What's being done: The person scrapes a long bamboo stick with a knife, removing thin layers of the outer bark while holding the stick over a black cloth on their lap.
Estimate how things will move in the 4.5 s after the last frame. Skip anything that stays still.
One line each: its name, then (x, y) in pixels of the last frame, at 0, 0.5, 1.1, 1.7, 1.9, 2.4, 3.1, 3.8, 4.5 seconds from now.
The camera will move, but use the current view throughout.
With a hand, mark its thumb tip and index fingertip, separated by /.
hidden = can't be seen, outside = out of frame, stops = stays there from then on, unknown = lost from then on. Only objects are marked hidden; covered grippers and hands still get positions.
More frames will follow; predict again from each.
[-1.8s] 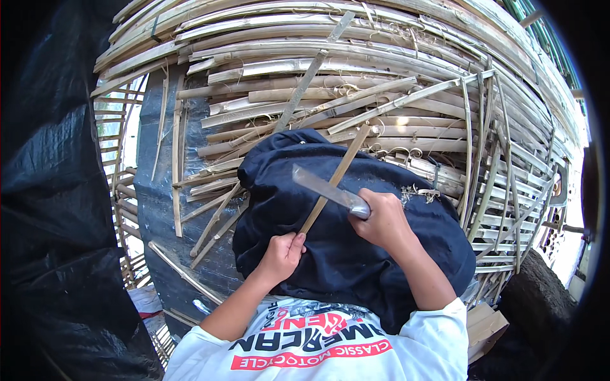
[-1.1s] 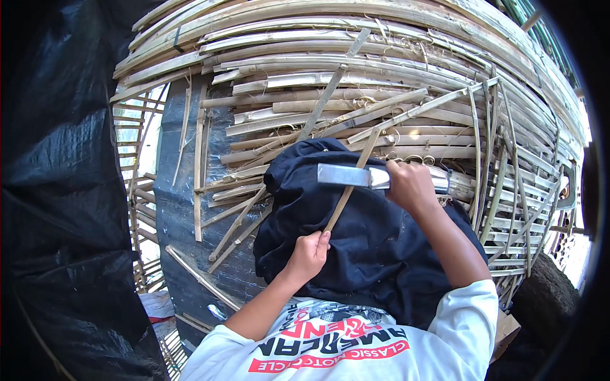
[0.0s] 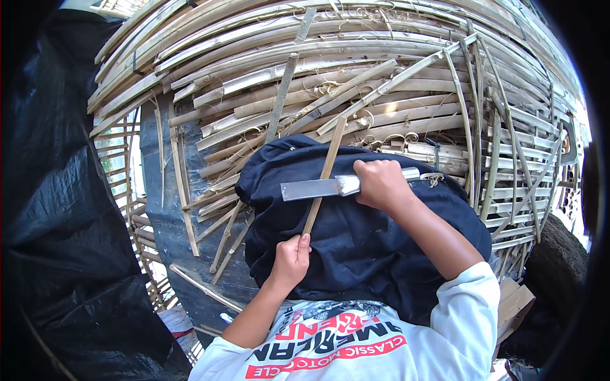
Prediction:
broad-bladed metal knife: (343, 186) (336, 175) (359, 132) (357, 189) (344, 186) (355, 148) (361, 128) (347, 158) (345, 194)
right hand: (363, 185)/(364, 178) (356, 170)/(358, 165) (375, 141)/(379, 136) (359, 200)/(369, 190) (364, 188)/(366, 178) (372, 155)/(373, 145) (371, 143)/(373, 133) (368, 165)/(370, 156) (362, 201)/(368, 192)

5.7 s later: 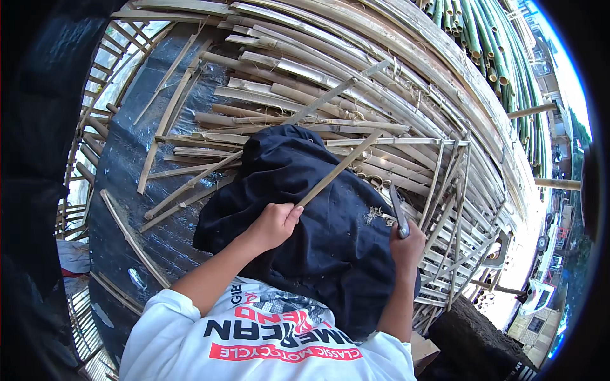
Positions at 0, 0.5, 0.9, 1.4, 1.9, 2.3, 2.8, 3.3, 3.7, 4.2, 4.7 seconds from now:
thin bamboo stick: (319, 187) outside (245, 84) (275, 199) (291, 224) (313, 219) (312, 210) (315, 213) (317, 211) (321, 181) (312, 190)
broad-bladed metal knife: (400, 217) (368, 257) (383, 257) (390, 232) (392, 222) (392, 214) (373, 220) (332, 238) (328, 248) (334, 224) (334, 187)
right hand: (396, 227)/(404, 231) (350, 267)/(360, 275) (359, 259)/(361, 265) (369, 217)/(371, 222) (368, 211)/(372, 216) (368, 209)/(370, 215) (368, 229)/(373, 229) (336, 250)/(337, 251) (326, 260)/(331, 260) (337, 238)/(348, 224) (350, 191)/(351, 187)

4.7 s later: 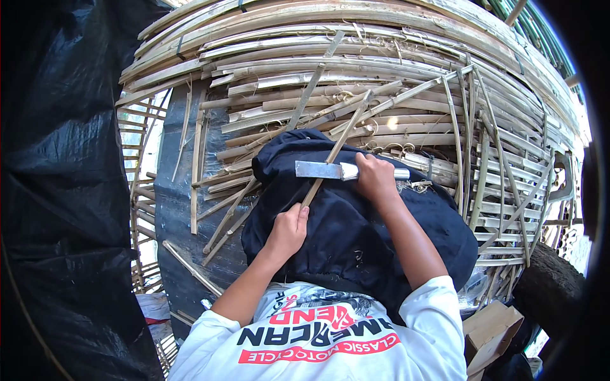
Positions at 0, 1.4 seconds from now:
broad-bladed metal knife: (345, 171) (350, 158)

